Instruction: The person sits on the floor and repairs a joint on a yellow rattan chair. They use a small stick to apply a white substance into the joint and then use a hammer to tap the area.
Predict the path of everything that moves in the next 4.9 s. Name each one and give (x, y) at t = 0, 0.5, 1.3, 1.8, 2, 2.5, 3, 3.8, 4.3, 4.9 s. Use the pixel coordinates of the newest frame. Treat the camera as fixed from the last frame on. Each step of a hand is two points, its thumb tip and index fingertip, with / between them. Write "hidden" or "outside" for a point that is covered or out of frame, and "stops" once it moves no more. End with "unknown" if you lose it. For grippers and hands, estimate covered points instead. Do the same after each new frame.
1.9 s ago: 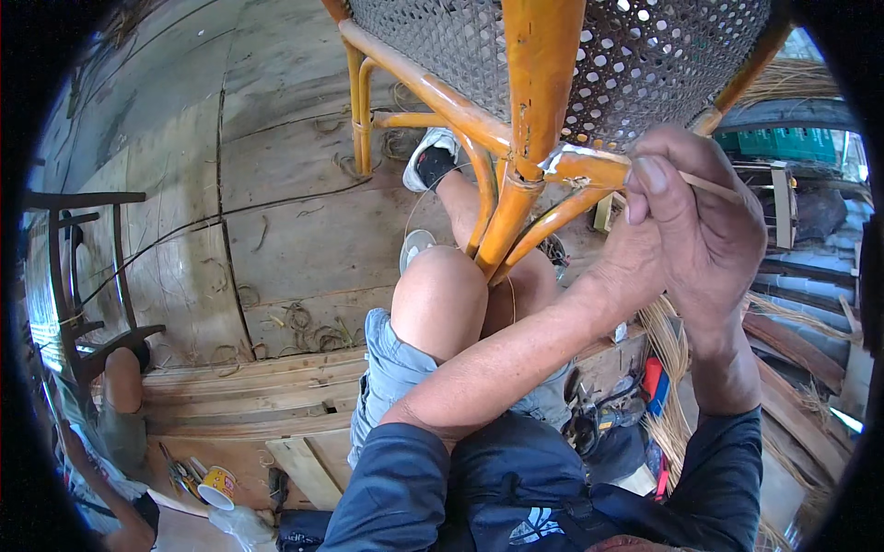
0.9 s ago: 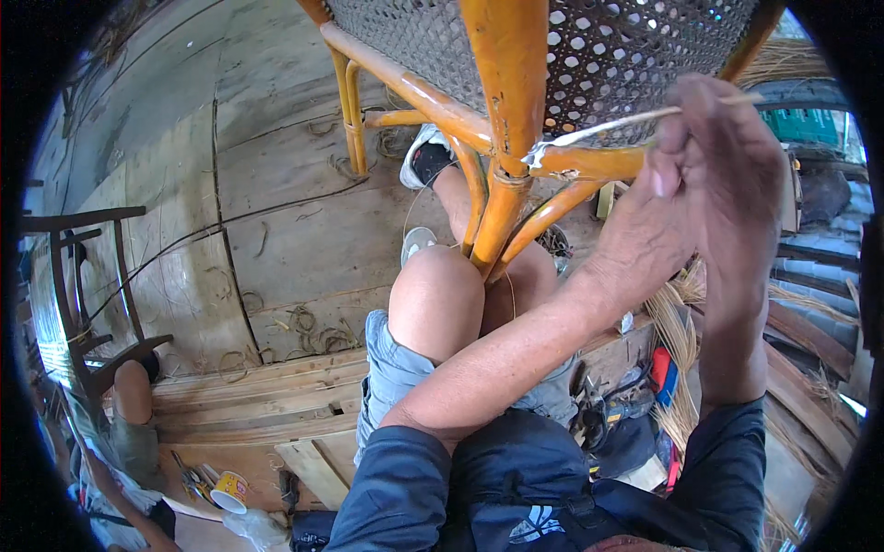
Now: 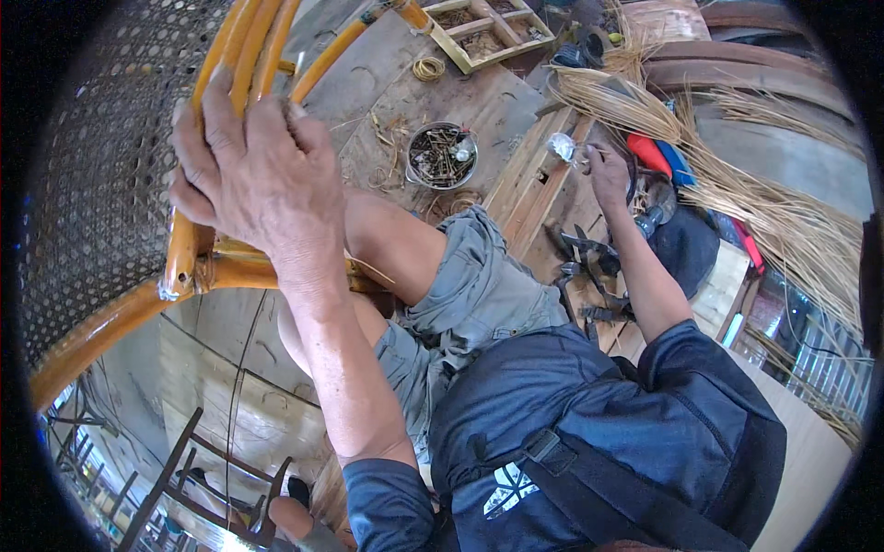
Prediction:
yellow rattan chair: (173, 241) (175, 228) (198, 208) (200, 179) (203, 178) (207, 174) (199, 173) (208, 159) (211, 158) (205, 170)
long thin glue stick: (586, 153) (593, 151) (201, 86) (152, 215) (147, 206) (146, 192) (136, 254) (140, 236) (144, 200) (134, 279)
left hand: (285, 114)/(275, 106) (282, 112)/(271, 103) (331, 97)/(291, 69) (340, 83)/(292, 40) (328, 81)/(292, 50) (333, 84)/(298, 61) (340, 81)/(279, 39) (348, 90)/(321, 49) (356, 90)/(314, 53) (341, 80)/(314, 41)
right hand: (589, 148)/(587, 146) (607, 149)/(600, 150) (164, 22)/(174, 32) (117, 218)/(139, 183) (109, 204)/(133, 172) (104, 199)/(131, 148) (105, 261)/(114, 223) (110, 248)/(125, 207) (99, 207)/(123, 161) (135, 283)/(117, 268)

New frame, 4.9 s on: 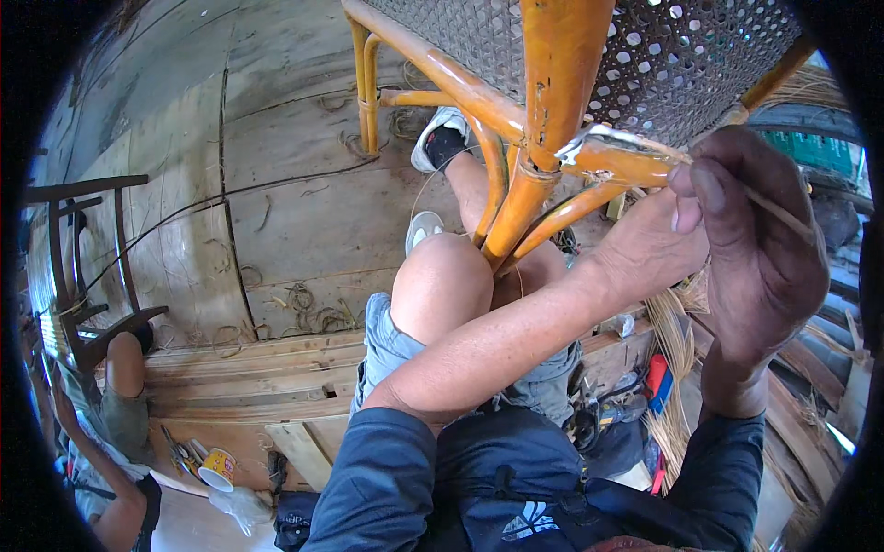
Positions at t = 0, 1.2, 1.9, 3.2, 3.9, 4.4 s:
yellow rattan chair: (555, 91) (587, 125) (550, 108) (558, 121) stops
long thin glue stick: (680, 157) (625, 353) hidden hidden hidden hidden
short rattan stick: hidden hidden (495, 167) (506, 160) (512, 162) (517, 137)
left hand: (714, 243)/(725, 211) (675, 221)/(682, 207) (467, 210)/(454, 193) (493, 193)/(488, 193) (499, 188)/(496, 197) (499, 171)/(487, 175)
right hand: (696, 178)/(695, 136) (617, 354)/(605, 353) (691, 139)/(646, 117) (726, 172)/(667, 118) (692, 131)/(659, 123) (694, 132)/(660, 122)

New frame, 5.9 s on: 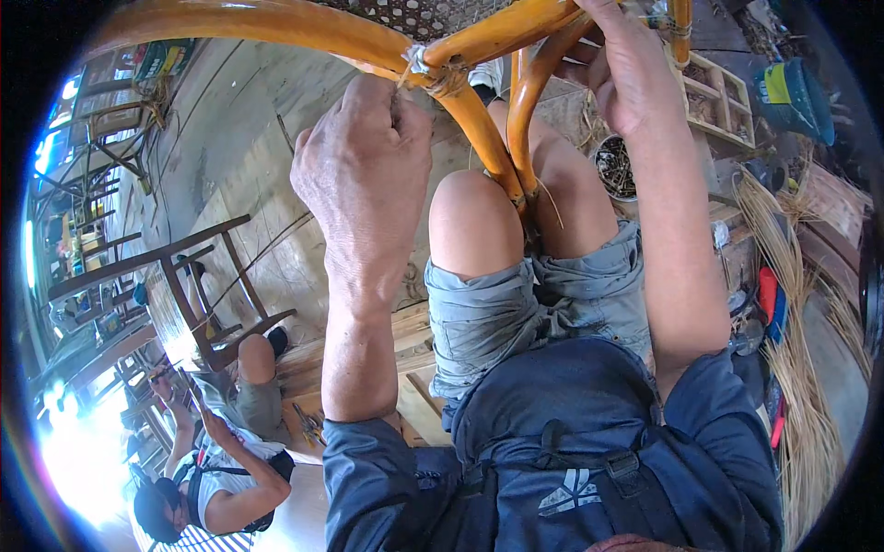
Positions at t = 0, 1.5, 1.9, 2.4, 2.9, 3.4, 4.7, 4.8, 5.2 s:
yellow rattan chair: (456, 47) (457, 52) (453, 51) (454, 53) (454, 54) (454, 52) outside stops
left hand: (401, 101)/(391, 96) (380, 86)/(370, 84) (389, 84)/(374, 81) (385, 87)/(372, 90) (393, 87)/(383, 85) (400, 96)/(391, 86) (434, 102)/(417, 115) (435, 96)/(419, 109) (427, 93)/(416, 103)

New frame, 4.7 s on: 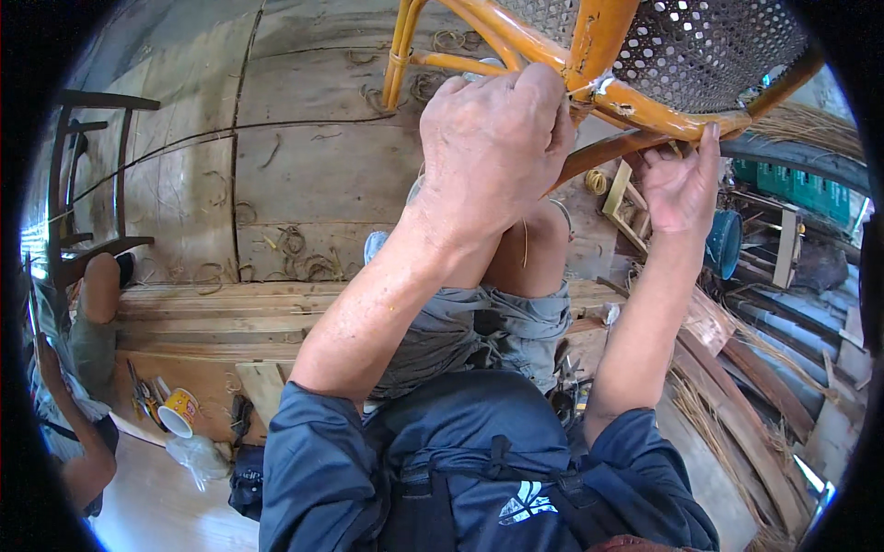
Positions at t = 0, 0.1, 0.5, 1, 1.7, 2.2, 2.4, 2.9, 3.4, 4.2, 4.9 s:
yellow rattan chair: (601, 55) (600, 53) (602, 52) (599, 51) (586, 68) (582, 73) stops
left hand: (557, 111)/(543, 110) (563, 108)/(550, 107) (566, 102)/(553, 101) (571, 99)/(565, 91) (561, 105)/(548, 100) (565, 121)/(552, 122) (556, 114)/(546, 113) (563, 97)/(548, 95) (562, 104)/(552, 89) (576, 84)/(555, 87) (555, 95)/(535, 97)

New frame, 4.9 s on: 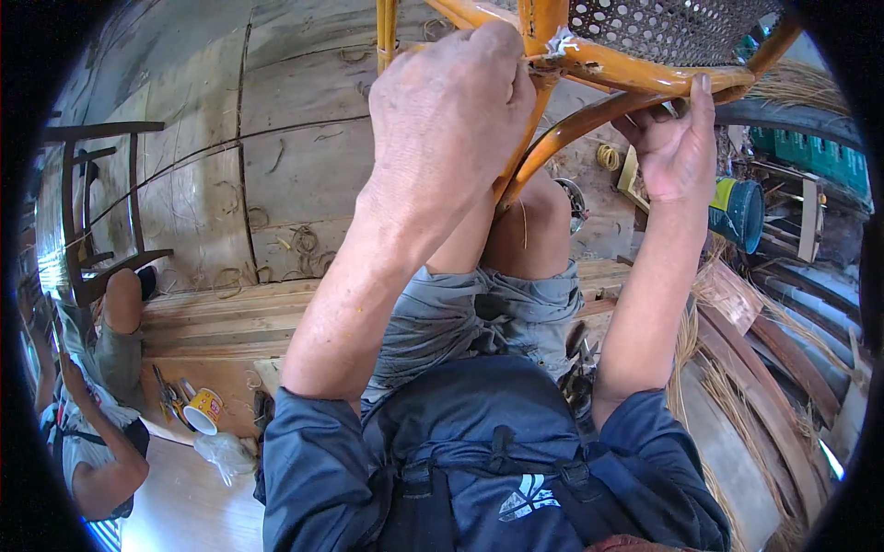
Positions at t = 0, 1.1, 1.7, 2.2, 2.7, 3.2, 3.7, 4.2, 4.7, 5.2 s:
yellow rattan chair: (566, 44) (576, 29) (563, 38) (567, 47) (567, 47) (560, 50) (566, 53) (568, 55) (576, 55) (579, 57)
short rattan stick: (536, 58) hidden hidden (546, 39) (551, 38) (549, 40) (546, 43) (539, 41) hidden hidden
left hand: (517, 65)/(496, 71) (530, 137)/(521, 132) (527, 56)/(517, 53) (526, 45)/(507, 45) (534, 33)/(511, 31) (534, 36)/(511, 34) (538, 46)/(509, 45) (527, 47)/(507, 42) (544, 25)/(526, 11) (530, 39)/(506, 32)
right hand: (704, 81)/(671, 72) (712, 83)/(671, 75) (699, 82)/(658, 78) (697, 82)/(659, 76) (691, 80)/(654, 74) (688, 79)/(653, 76) (689, 83)/(652, 75) (690, 83)/(655, 74) (689, 78)/(656, 78) (695, 70)/(663, 75)

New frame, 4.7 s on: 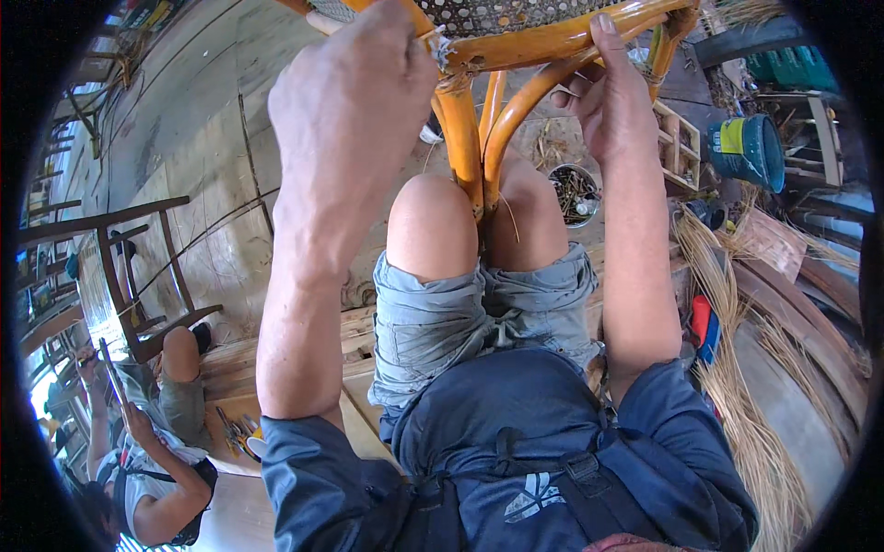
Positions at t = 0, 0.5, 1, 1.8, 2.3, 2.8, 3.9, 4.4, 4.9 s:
short rattan stick: hidden hidden hidden (427, 63) (426, 81) (420, 64) (423, 67) (367, 124) (537, 198)
left hand: (413, 47)/(402, 40) (412, 64)/(396, 65) (414, 77)/(401, 77) (416, 75)/(401, 68) (420, 91)/(407, 94) (414, 79)/(402, 89) (417, 82)/(406, 90) (382, 146)/(367, 141) (530, 210)/(530, 203)
right hand: (598, 21)/(576, 36) (596, 11)/(578, 30) (596, 11)/(576, 31) (597, 12)/(577, 33) (599, 12)/(577, 32) (601, 7)/(579, 22) (599, 10)/(576, 29) (628, 184)/(617, 189) (653, 300)/(661, 294)

